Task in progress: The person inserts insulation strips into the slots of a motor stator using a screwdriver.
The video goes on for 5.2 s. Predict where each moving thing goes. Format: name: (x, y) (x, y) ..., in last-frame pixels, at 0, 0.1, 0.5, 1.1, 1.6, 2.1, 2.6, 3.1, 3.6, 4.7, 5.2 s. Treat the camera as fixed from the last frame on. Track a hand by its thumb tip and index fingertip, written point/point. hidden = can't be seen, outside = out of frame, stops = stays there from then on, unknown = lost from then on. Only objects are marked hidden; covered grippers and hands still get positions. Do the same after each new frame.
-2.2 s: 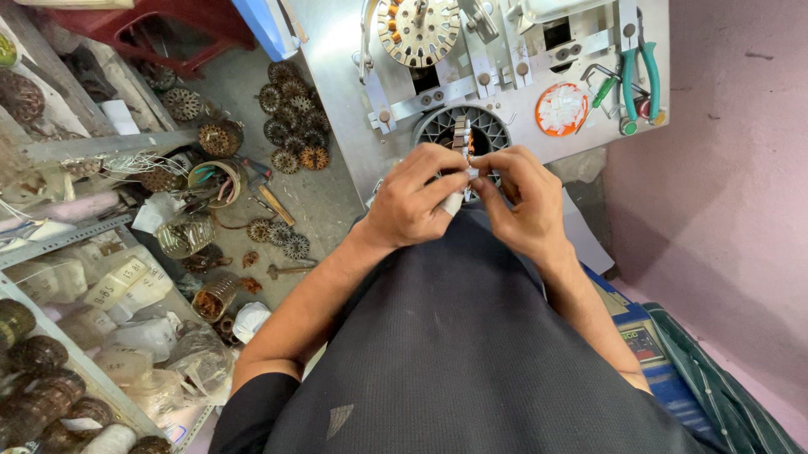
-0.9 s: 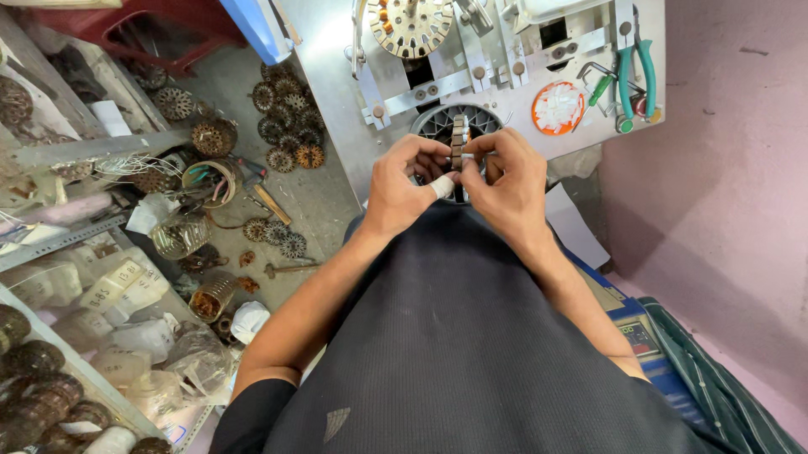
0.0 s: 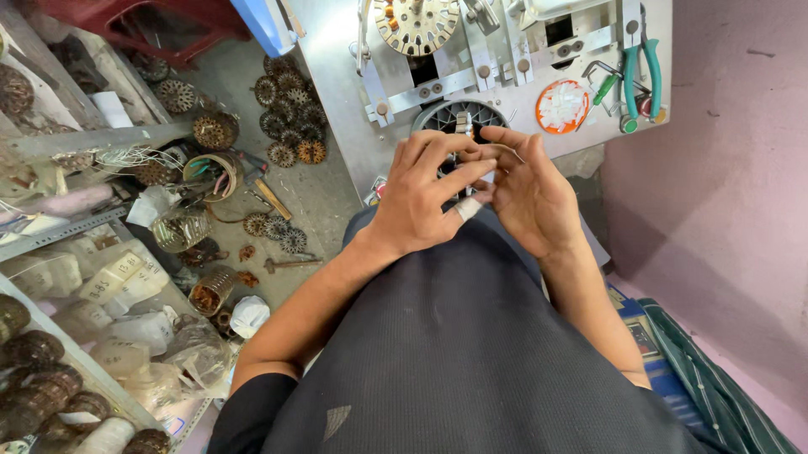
copper-wound stator with white slot insulation: (463, 129) (463, 129) (463, 129) (463, 129) (469, 152) (462, 154) (463, 157) (463, 155) (465, 149) (332, 175) (337, 194)
small white insulation strip: (486, 175) (485, 175) (478, 173) (473, 186) (478, 143) (474, 151) (470, 159) hidden hidden hidden hidden
left hand: (474, 193)/(483, 166) (466, 190)/(485, 170) (469, 170)/(469, 163) (464, 191)/(467, 183) (480, 199)/(460, 104) (479, 196)/(465, 118) (473, 210)/(463, 120) (473, 208)/(466, 118) (478, 192)/(470, 113) (372, 214)/(286, 141) (345, 227)/(269, 163)
right hand: (538, 139)/(489, 131) (535, 145)/(488, 134) (483, 182)/(486, 173) (479, 189)/(483, 180) (482, 152)/(487, 135) (477, 156)/(474, 145) (479, 162)/(479, 148) (475, 158)/(474, 151) (477, 155)/(479, 149) (459, 163)/(451, 153) (451, 154)/(452, 145)

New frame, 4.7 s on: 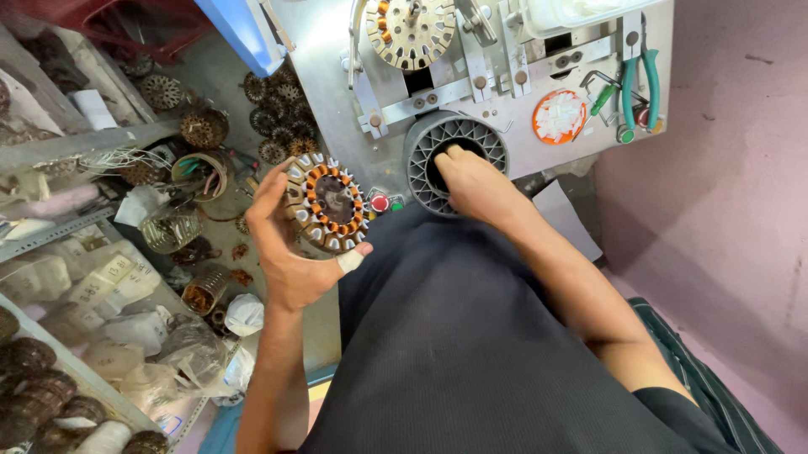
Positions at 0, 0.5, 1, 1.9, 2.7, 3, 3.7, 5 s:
copper-wound stator with white slot insulation: (328, 203) (296, 224) (301, 230) (401, 211) (451, 180) (460, 185) stops
small white insulation strip: hidden hidden hidden hidden (507, 172) (565, 113) hidden hidden
left hand: (370, 248)/(282, 180) (342, 258)/(263, 197) (343, 263)/(269, 203) (418, 253)/(381, 176) (458, 226)/(446, 146) (464, 237)/(452, 157) (356, 447)/(372, 400) (388, 193)/(385, 184)
right hand: (456, 184)/(447, 174) (445, 168)/(446, 158) (451, 179)/(454, 174) (438, 200)/(427, 188) (523, 169)/(527, 152) (553, 126)/(562, 95) (448, 93)/(427, 59) (444, 63)/(452, 67)

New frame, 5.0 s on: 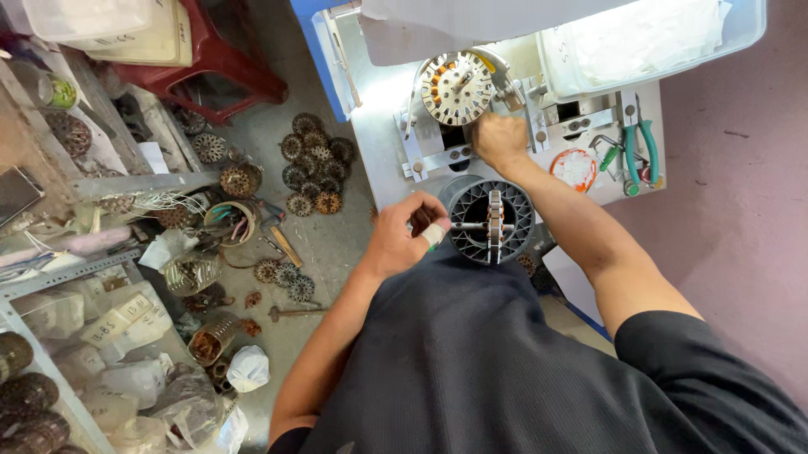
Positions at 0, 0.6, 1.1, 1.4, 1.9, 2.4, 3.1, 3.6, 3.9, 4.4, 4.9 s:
copper-wound stator with white slot insulation: (495, 226) (495, 226) (495, 226) (495, 226) (495, 226) (509, 220) (511, 215) (531, 206) (542, 201) (568, 196) (568, 196)
small white insulation strip: hidden (540, 206) (580, 229) (560, 242) (519, 212) hidden hidden hidden hidden hidden hidden
small white insulation strip: hidden hidden hidden hidden hidden hidden hidden hidden hidden (662, 53) (553, 215)
left hand: (446, 223)/(443, 215) (535, 210)/(538, 194) (565, 239)/(578, 230) (549, 247)/(557, 240) (505, 238)/(495, 200) (516, 255)/(502, 192) (509, 258)/(506, 182) (522, 238)/(510, 179) (522, 231)/(515, 185) (541, 189)/(546, 162) (549, 222)/(555, 210)
right hand: (480, 126)/(485, 130) (551, 216)/(549, 205) (580, 236)/(596, 231) (556, 246)/(572, 237) (524, 220)/(528, 206) (525, 213)/(522, 207) (522, 222)/(519, 211) unknown

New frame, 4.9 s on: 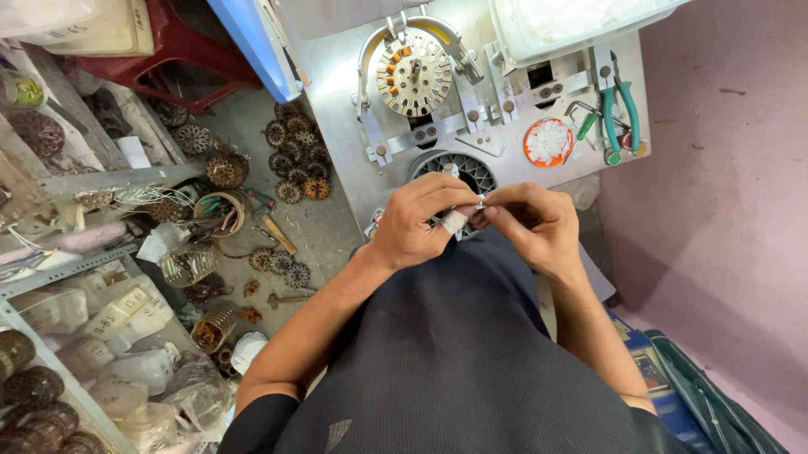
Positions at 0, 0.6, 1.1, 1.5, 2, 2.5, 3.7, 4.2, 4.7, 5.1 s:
copper-wound stator with white slot insulation: (451, 174) (451, 174) (442, 196) (438, 195) (438, 201) (429, 205) (477, 282) (456, 252) (467, 234) (470, 311)
small white insulation strip: (480, 202) (458, 219) (452, 204) hidden hidden hidden hidden hidden hidden hidden
left hand: (470, 210)/(473, 198) (452, 224)/(452, 215) (434, 208)/(432, 200) (434, 210)/(434, 202) (433, 209)/(434, 201) (430, 213)/(430, 202) (450, 294)/(455, 290) (446, 301)/(445, 282) (465, 290)/(463, 277) (481, 288)/(471, 275)
right hand: (491, 209)/(491, 200) (464, 220)/(466, 205) (459, 204)/(459, 194) (454, 204)/(455, 196) (459, 206)/(458, 199) (452, 211)/(452, 201) (446, 295)/(453, 281) (443, 261)/(447, 256) (451, 243)/(453, 242) (430, 194)/(434, 186)

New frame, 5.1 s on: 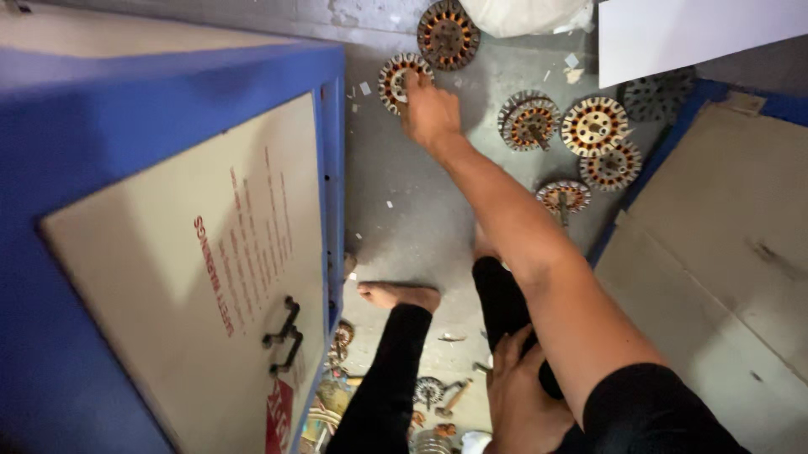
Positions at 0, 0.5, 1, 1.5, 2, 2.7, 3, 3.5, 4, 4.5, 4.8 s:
white-faced copper-wound stator: (405, 83) (466, 116) (470, 219) (490, 96) (629, 254) (629, 254) (629, 254) (629, 254) (629, 254) (629, 254) hidden
blue-edged copper-wound stator: (448, 34) (448, 34) (448, 34) (448, 34) (553, 5) hidden hidden hidden hidden hidden hidden
left hand: (590, 398)/(557, 340) (590, 360)/(573, 323) (543, 313)/(520, 280) (625, 334)/(592, 299) (633, 356)/(604, 323) outside unknown
right hand: (410, 115)/(413, 89) (447, 141)/(451, 127) (454, 216)/(463, 209) (479, 133)/(487, 115) (505, 50)/(510, 74) outside unknown

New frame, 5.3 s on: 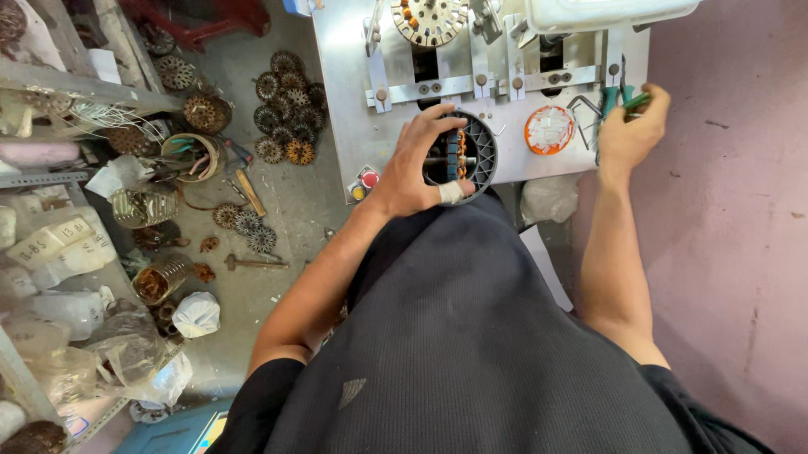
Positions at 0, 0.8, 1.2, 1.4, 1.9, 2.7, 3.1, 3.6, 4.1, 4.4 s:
blue-edged copper-wound stator: (456, 156) (447, 168) (444, 168) (445, 163) (444, 164) (442, 164) (445, 159) (448, 126) stops
green-handled screwdriver: (636, 103) (483, 189) (474, 148) (480, 147) (496, 124) (555, 137) (549, 153) (535, 190) (498, 187) (493, 178)
small white insulation strip: hidden hidden hidden hidden hidden hidden hidden (479, 155) (453, 163) (457, 155)
left hand: (466, 184)/(459, 124) (433, 170)/(451, 138) (428, 170)/(448, 136) (424, 163)/(446, 134) (424, 156)/(444, 131) (419, 150)/(443, 129) (421, 147)/(449, 121) (465, 160)/(470, 141) (437, 165)/(444, 154) (447, 150)/(450, 137)
right hand: (620, 108)/(643, 86) (477, 188)/(499, 195) (476, 153)/(488, 144) (481, 148)/(495, 138) (482, 133)/(490, 120) (542, 137)/(545, 127) (541, 130)/(547, 128) (495, 160)/(507, 154) (464, 165)/(467, 157) (468, 160)/(471, 147)

